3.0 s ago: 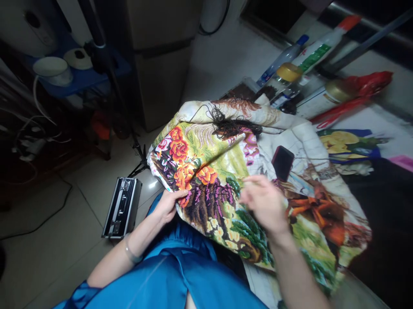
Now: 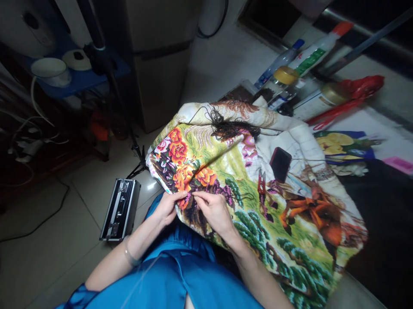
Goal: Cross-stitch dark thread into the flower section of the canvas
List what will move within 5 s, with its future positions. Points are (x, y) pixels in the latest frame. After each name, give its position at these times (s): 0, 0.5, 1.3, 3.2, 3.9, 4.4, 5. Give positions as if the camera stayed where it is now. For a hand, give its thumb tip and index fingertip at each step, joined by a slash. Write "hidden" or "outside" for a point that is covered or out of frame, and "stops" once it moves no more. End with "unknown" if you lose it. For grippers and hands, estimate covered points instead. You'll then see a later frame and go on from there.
needle with dark thread: (192, 194) (191, 194) (191, 194) (208, 190) (191, 194) stops
right hand: (197, 195)/(188, 194) (194, 194)/(188, 195) (197, 195)/(188, 195) (207, 192)/(202, 192) (195, 196)/(187, 197) stops

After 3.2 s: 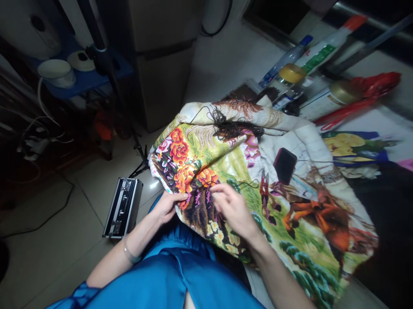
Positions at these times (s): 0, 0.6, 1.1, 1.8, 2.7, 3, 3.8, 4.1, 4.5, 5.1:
needle with dark thread: (209, 191) (192, 194) (192, 195) (192, 194) hidden hidden (192, 193) stops
right hand: (207, 192)/(203, 192) (195, 196)/(187, 196) stops

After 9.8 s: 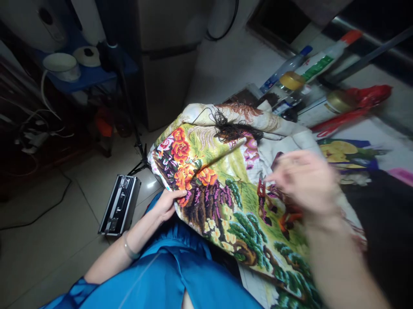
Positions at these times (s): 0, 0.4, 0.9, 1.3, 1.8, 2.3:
needle with dark thread: hidden (192, 190) (192, 190) (191, 173) hidden hidden
left hand: (189, 193)/(187, 180) (190, 193)/(187, 178) (189, 193)/(186, 178) (188, 193)/(185, 180) (183, 188)/(186, 177) (170, 194)/(170, 189)

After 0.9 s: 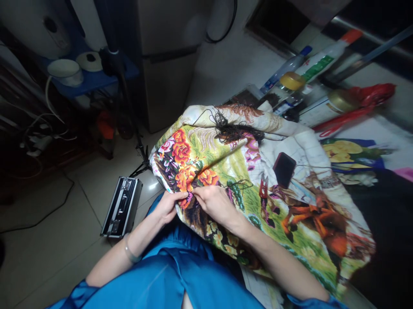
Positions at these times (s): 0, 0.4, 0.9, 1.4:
needle with dark thread: (193, 191) (192, 174) hidden hidden
left hand: (190, 194)/(187, 180) (189, 194)/(187, 181) (185, 189)/(187, 179) (171, 196)/(172, 191)
right hand: (196, 194)/(191, 198) (195, 174)/(192, 174) (201, 157)/(200, 145) (208, 142)/(206, 133)

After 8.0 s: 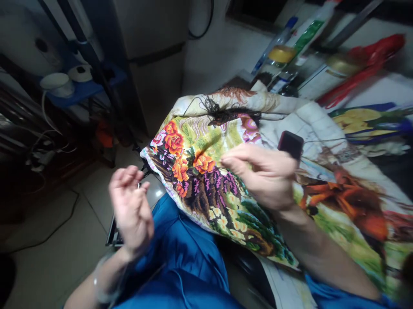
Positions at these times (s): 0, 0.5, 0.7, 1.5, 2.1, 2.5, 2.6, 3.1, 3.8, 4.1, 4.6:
colorful cross-stitch canvas: (255, 182) (243, 188) (242, 186) (248, 183) (250, 181) (251, 181) stops
needle with dark thread: (221, 161) (187, 181) (190, 180) (186, 179) stops
left hand: (147, 225)/(144, 208) (184, 182)/(179, 178) (187, 183)/(183, 175) (189, 182)/(185, 171) (191, 183)/(186, 167) (191, 182)/(187, 168) stops
right hand: (233, 160)/(229, 168) (187, 179)/(189, 183) (191, 179)/(192, 185) (196, 172)/(191, 181) (195, 171)/(188, 180) (192, 169)/(188, 179) (189, 172)/(187, 179) (186, 174)/(188, 180) (187, 174)/(187, 180) (187, 173)/(188, 181) (187, 176)/(184, 181)

